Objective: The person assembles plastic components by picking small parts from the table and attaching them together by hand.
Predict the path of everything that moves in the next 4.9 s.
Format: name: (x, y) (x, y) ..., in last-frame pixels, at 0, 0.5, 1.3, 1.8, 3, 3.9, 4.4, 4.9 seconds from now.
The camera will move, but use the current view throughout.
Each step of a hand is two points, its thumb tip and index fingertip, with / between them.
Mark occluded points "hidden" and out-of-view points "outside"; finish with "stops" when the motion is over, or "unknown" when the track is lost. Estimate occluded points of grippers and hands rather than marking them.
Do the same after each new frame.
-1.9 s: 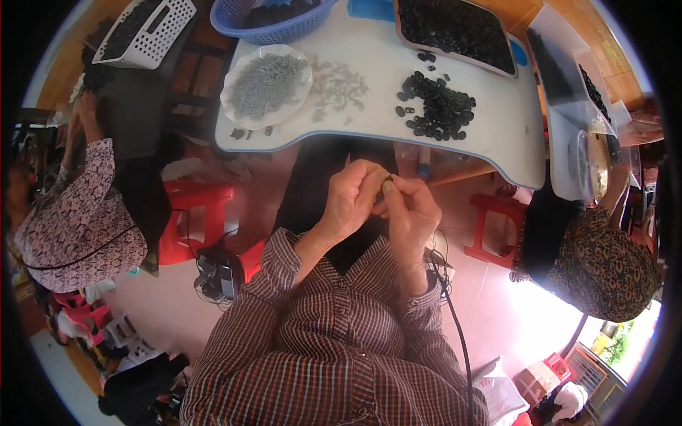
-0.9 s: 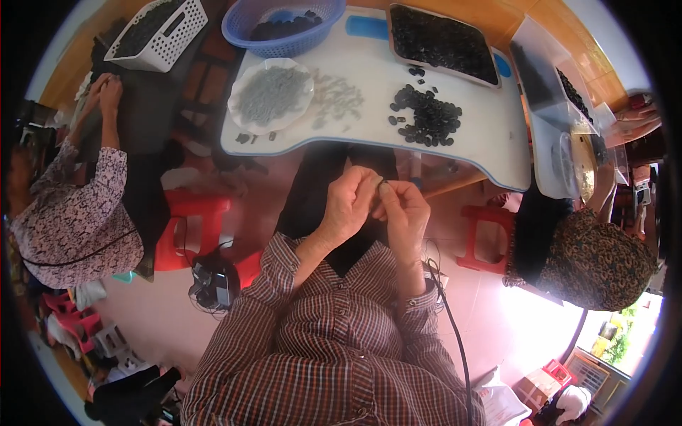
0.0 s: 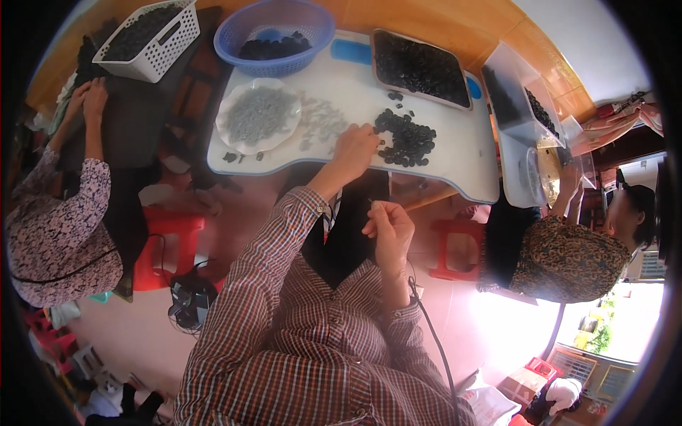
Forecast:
black oval plastic shell: (376, 201) (379, 202) (364, 195) (363, 193) (369, 190) (359, 195) stops
black oval plastic cap: (376, 138) (373, 163) (349, 187) (346, 183) (357, 191) (350, 189) stops
left hand: (375, 148)/(377, 142) (369, 165)/(375, 158) (350, 196)/(353, 180) (345, 192)/(351, 176) (356, 200)/(358, 187) (350, 199)/(353, 182) (351, 203)/(356, 184) (354, 207)/(358, 188)

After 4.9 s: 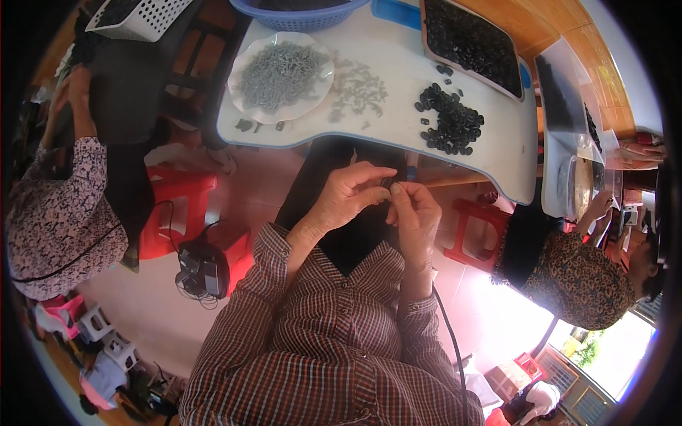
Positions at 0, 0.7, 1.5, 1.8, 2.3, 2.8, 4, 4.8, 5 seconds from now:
black oval plastic shell: (392, 183) (391, 184) (391, 197) (391, 200) (392, 198) (388, 183) hidden hidden hidden
black oval plastic cap: (386, 182) (387, 183) (387, 195) (388, 197) (390, 197) (386, 182) hidden hidden hidden
black oval plastic shell: (424, 121) (424, 121) (424, 121) (424, 121) (424, 121) (424, 121) (424, 121) (411, 144) (408, 150)
left hand: (386, 195)/(394, 173) (387, 194)/(394, 174) (388, 203)/(396, 188) (388, 207)/(395, 193) (391, 207)/(398, 194) (387, 190)/(393, 175) (387, 101)/(386, 96) (415, 123)/(418, 121) (417, 126)/(418, 122)
right hand: (397, 187)/(394, 190) (398, 187)/(392, 191) (399, 196)/(396, 199) (398, 200)/(396, 202) (397, 198)/(397, 202) (396, 184)/(390, 190) (386, 183)/(382, 186) stops

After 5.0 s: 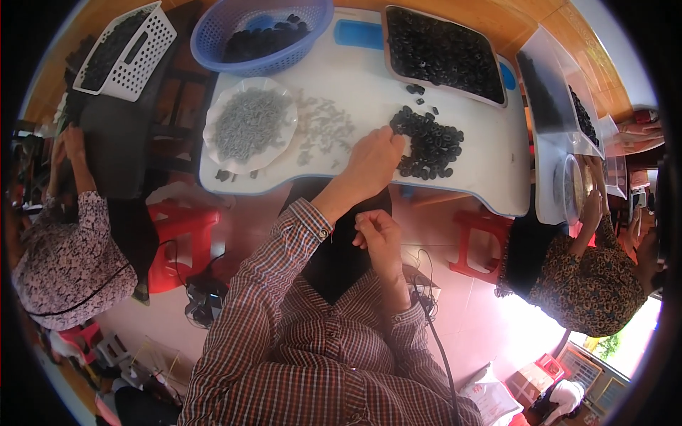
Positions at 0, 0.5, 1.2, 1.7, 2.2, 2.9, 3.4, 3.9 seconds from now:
black oval plastic shell: (381, 183) (373, 200) (362, 208) (358, 210) (358, 211) hidden hidden hidden
left hand: (391, 154)/(392, 150) (367, 198)/(369, 195) (355, 204)/(360, 204) (355, 210)/(354, 213) (351, 203)/(349, 202) (322, 170)/(322, 163) (338, 175)/(337, 164) (330, 177)/(329, 172)
right hand: (361, 216)/(359, 220) (384, 205)/(380, 204) (371, 209)/(367, 208) (363, 215)/(360, 210) (361, 214)/(360, 214) stops

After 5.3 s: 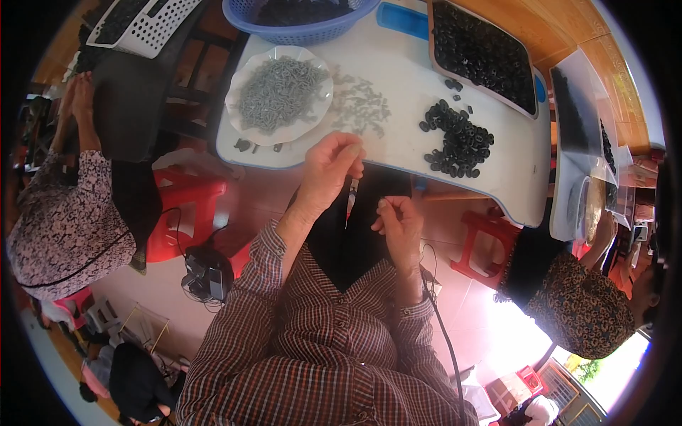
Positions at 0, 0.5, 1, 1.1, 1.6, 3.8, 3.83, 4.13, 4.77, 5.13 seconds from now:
left hand: (356, 146)/(360, 143) (349, 140)/(352, 132) (373, 146)/(379, 134) (370, 145)/(378, 131) (375, 149)/(380, 141) (384, 199)/(389, 197) (384, 199)/(389, 198) (384, 201)/(388, 199) (385, 198)/(387, 198) (386, 196)/(386, 198)
right hand: (383, 201)/(382, 204) (383, 201)/(382, 203) (383, 201)/(382, 202) (384, 201)/(383, 202) (386, 201)/(385, 202) (405, 204)/(397, 205) (405, 204)/(397, 205) (405, 205)/(396, 207) (400, 208)/(396, 207) (396, 208)/(393, 206)

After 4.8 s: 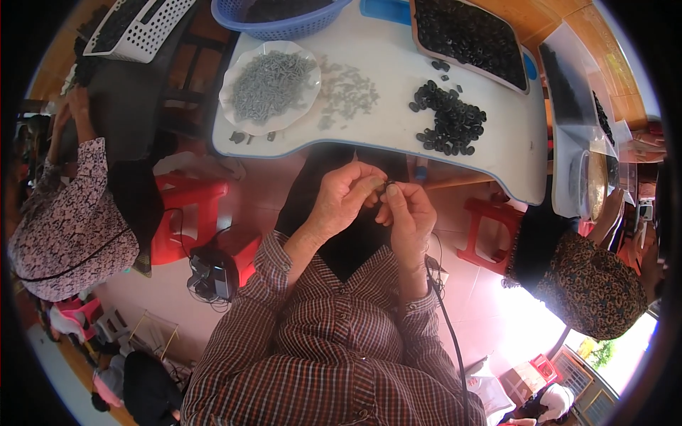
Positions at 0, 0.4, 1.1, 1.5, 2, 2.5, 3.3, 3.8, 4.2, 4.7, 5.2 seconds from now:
black oval plastic shell: (387, 184) (386, 183) (385, 186) (388, 181) (388, 181) (390, 184) (421, 175) (436, 180) (434, 178) (440, 181) (433, 185)
black oval plastic cap: hidden hidden hidden hidden hidden hidden hidden hidden (406, 142) (405, 147) (408, 157)
left hand: (378, 179)/(381, 180) (379, 177)/(379, 180) (380, 179)/(379, 181) (380, 174)/(382, 177) (380, 175)/(380, 178) (383, 177)/(383, 180) (416, 155)/(427, 146) (419, 153)/(432, 143) (396, 151)/(404, 128) (395, 154)/(405, 139) (403, 157)/(407, 146)
right hand: (394, 188)/(390, 188) (391, 189)/(387, 187) (388, 188)/(388, 191) (394, 187)/(389, 188) (391, 189)/(387, 187) (393, 188)/(389, 189) (424, 182)/(418, 184) (438, 183)/(432, 187) (435, 181)/(430, 186) (441, 184)/(436, 187) (435, 187)/(430, 191)

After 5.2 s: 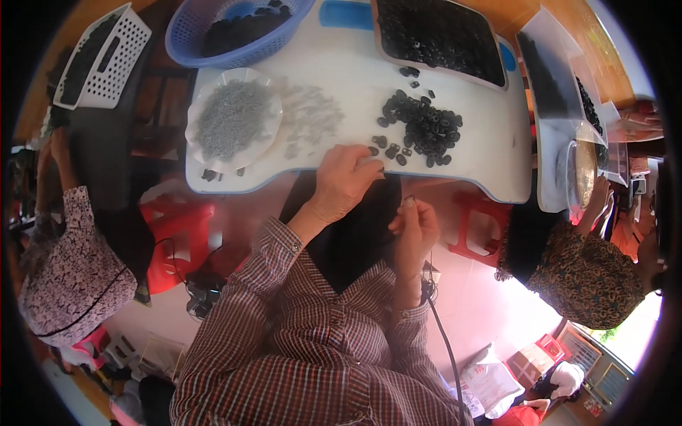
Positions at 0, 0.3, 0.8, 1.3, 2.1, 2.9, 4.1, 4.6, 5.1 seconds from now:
black oval plastic shell: (409, 198) (397, 197) (390, 201) (388, 205) (390, 204) (380, 209) (366, 214) stops
small grey plastic insert: hidden hidden (388, 200) (386, 203) (388, 202) (378, 207) (364, 212) hidden hidden
black oval plastic cap: (380, 174) (371, 180) (371, 200) (367, 200) (363, 204) (359, 205) (355, 204) (356, 204) (359, 208)
left hand: (376, 174)/(378, 163) (368, 185)/(370, 176) (369, 210)/(373, 187) (364, 211)/(368, 191) (357, 211)/(364, 189) (355, 212)/(362, 191) (346, 201)/(357, 194) (356, 216)/(362, 191) (358, 219)/(366, 196)
right hand: (411, 201)/(407, 205) (401, 202)/(396, 205) (397, 208)/(391, 207) (394, 210)/(386, 209) (395, 210)/(390, 208) (386, 215)/(383, 212) (373, 217)/(371, 218) stops

